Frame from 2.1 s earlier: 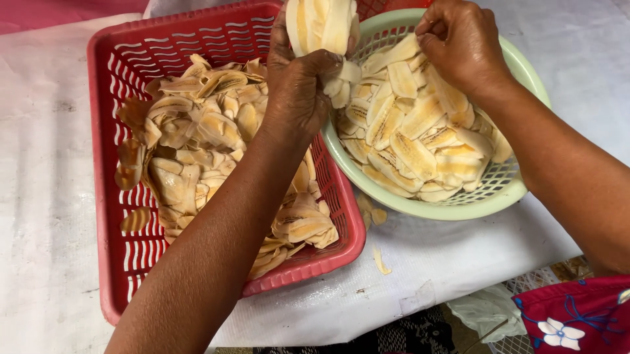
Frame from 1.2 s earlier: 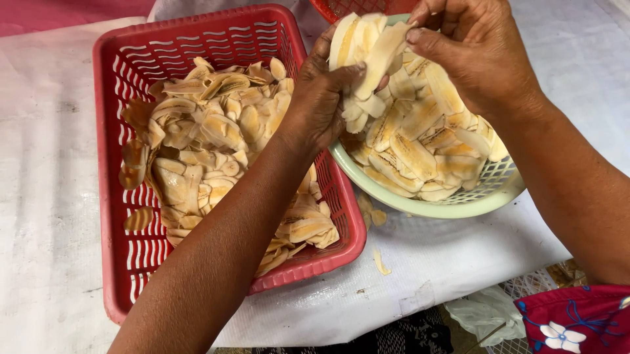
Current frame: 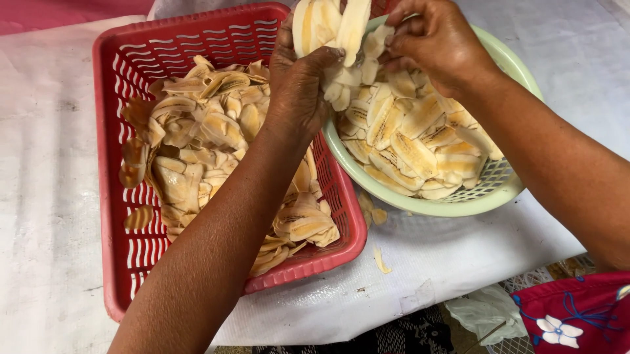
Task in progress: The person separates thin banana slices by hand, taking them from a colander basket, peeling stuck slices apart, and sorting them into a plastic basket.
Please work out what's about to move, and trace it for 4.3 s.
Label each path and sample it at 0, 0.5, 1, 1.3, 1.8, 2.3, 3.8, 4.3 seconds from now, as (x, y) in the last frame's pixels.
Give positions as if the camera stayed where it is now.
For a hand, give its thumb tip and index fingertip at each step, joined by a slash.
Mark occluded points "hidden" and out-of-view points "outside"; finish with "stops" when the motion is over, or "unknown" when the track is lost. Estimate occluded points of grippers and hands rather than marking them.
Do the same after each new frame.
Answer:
stack of banana slices: (325, 41) (328, 42) (342, 47) (350, 49) (339, 49) (351, 50) (308, 35) (320, 36)
thin banana slice: (353, 28) (358, 29) (374, 39) (387, 47) (403, 8) hidden hidden hidden
left hand: (337, 49)/(313, 9) (338, 51)/(316, 10) (356, 65)/(332, 13) (366, 64)/(344, 16) (357, 57)/(334, 19) (368, 62)/(341, 14) (319, 26)/(300, 14) (330, 30)/(313, 16)
right hand: (390, 41)/(390, 26) (419, 47)/(417, 43) (417, 23)/(408, 13) (412, 27)/(416, 12) outside/(428, 6) (405, 53)/(411, 25) (408, 30)/(410, 26) (403, 45)/(391, 33)

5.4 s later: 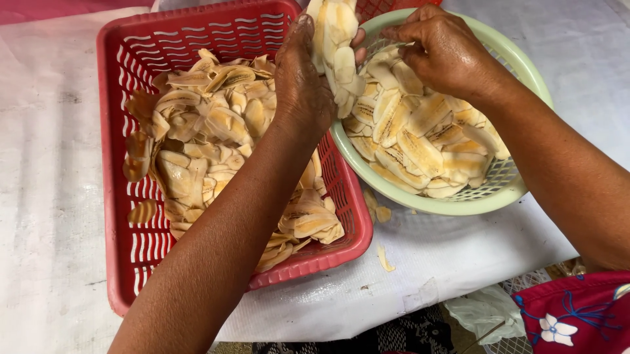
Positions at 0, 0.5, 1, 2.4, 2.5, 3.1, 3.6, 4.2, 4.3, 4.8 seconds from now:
stack of banana slices: (335, 47) (369, 57) (372, 59) (335, 41) (334, 38) (329, 39) (351, 39) (346, 32) (348, 32) (321, 21)
thin banana slice: hidden hidden hidden hidden hidden hidden (358, 81) (378, 61) (381, 59) (397, 88)
left hand: (304, 21)/(332, 8) (352, 42)/(371, 24) (354, 43)/(367, 27) (321, 30)/outside (331, 36)/(325, 3) (321, 32)/outside (347, 42)/(342, 4) (354, 39)/(341, 4) (362, 47)/(341, 6) (328, 20)/outside
right hand: (400, 52)/(385, 35) (410, 32)/(409, 17) (424, 20)/(424, 7) (384, 76)/(378, 59) (388, 73)/(383, 57) (383, 80)/(379, 66) (369, 65)/(382, 21) (405, 32)/(412, 21) (410, 28)/(418, 17) (419, 59)/(411, 51)

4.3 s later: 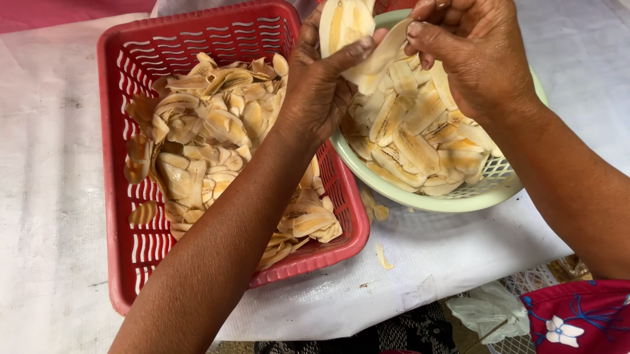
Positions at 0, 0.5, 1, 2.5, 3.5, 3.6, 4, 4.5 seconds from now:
stack of banana slices: (346, 31) (319, 21) (332, 32) (369, 54) (373, 68) (374, 68) (355, 52) (363, 55)
thin banana slice: (379, 59) (396, 87) hidden hidden hidden hidden hidden hidden
thin banana slice: hidden hidden hidden hidden (392, 51) (398, 41) (420, 13) hidden
left hand: (360, 46)/(339, 6) (326, 20)/outside (295, 12)/outside (352, 42)/(359, 14) (369, 83)/(361, 20) (368, 85)/(363, 24) (348, 76)/(356, 32) (358, 72)/(365, 27)
right hand: (408, 27)/(416, 16) (418, 59)/(409, 50) (394, 53)/(383, 39) (397, 66)/(401, 23) (404, 43)/(406, 43) (410, 33)/(408, 35) (421, 23)/(424, 23) (397, 87)/(392, 74)

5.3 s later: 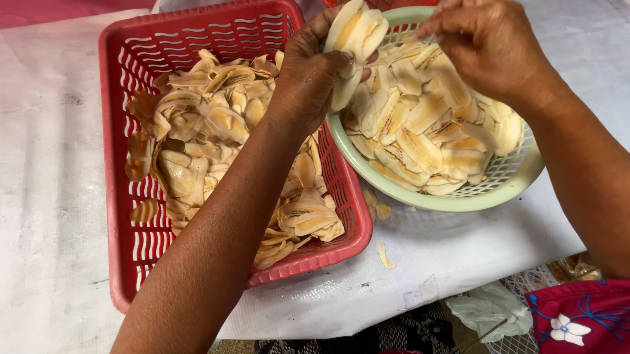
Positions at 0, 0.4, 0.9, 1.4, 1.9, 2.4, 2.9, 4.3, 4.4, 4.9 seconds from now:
stack of banana slices: (354, 44) (357, 50) (365, 55) (380, 63) (366, 61) (381, 63) (373, 86) (342, 44) (344, 48) (320, 63)
thin banana slice: hidden hidden hidden (400, 55) (391, 59) (419, 48) (422, 36) hidden hidden hidden
left hand: (349, 60)/(358, 9) (350, 66)/(359, 22) (357, 68)/(366, 27) (372, 63)/(384, 35) (360, 54)/(372, 37) (381, 76)/(385, 19) (397, 70)/(406, 57) (349, 39)/(355, 32) (358, 41)/(367, 34) (321, 34)/(325, 15)
right hand: (433, 38)/(425, 40) (444, 76)/(447, 67) (457, 38)/(448, 22) (416, 44)/(421, 33) (424, 39)/(430, 28) (470, 18)/(470, 12) (485, 6)/(487, 3) (406, 43)/(396, 28) (406, 47)/(396, 25) (400, 52)/(391, 47)

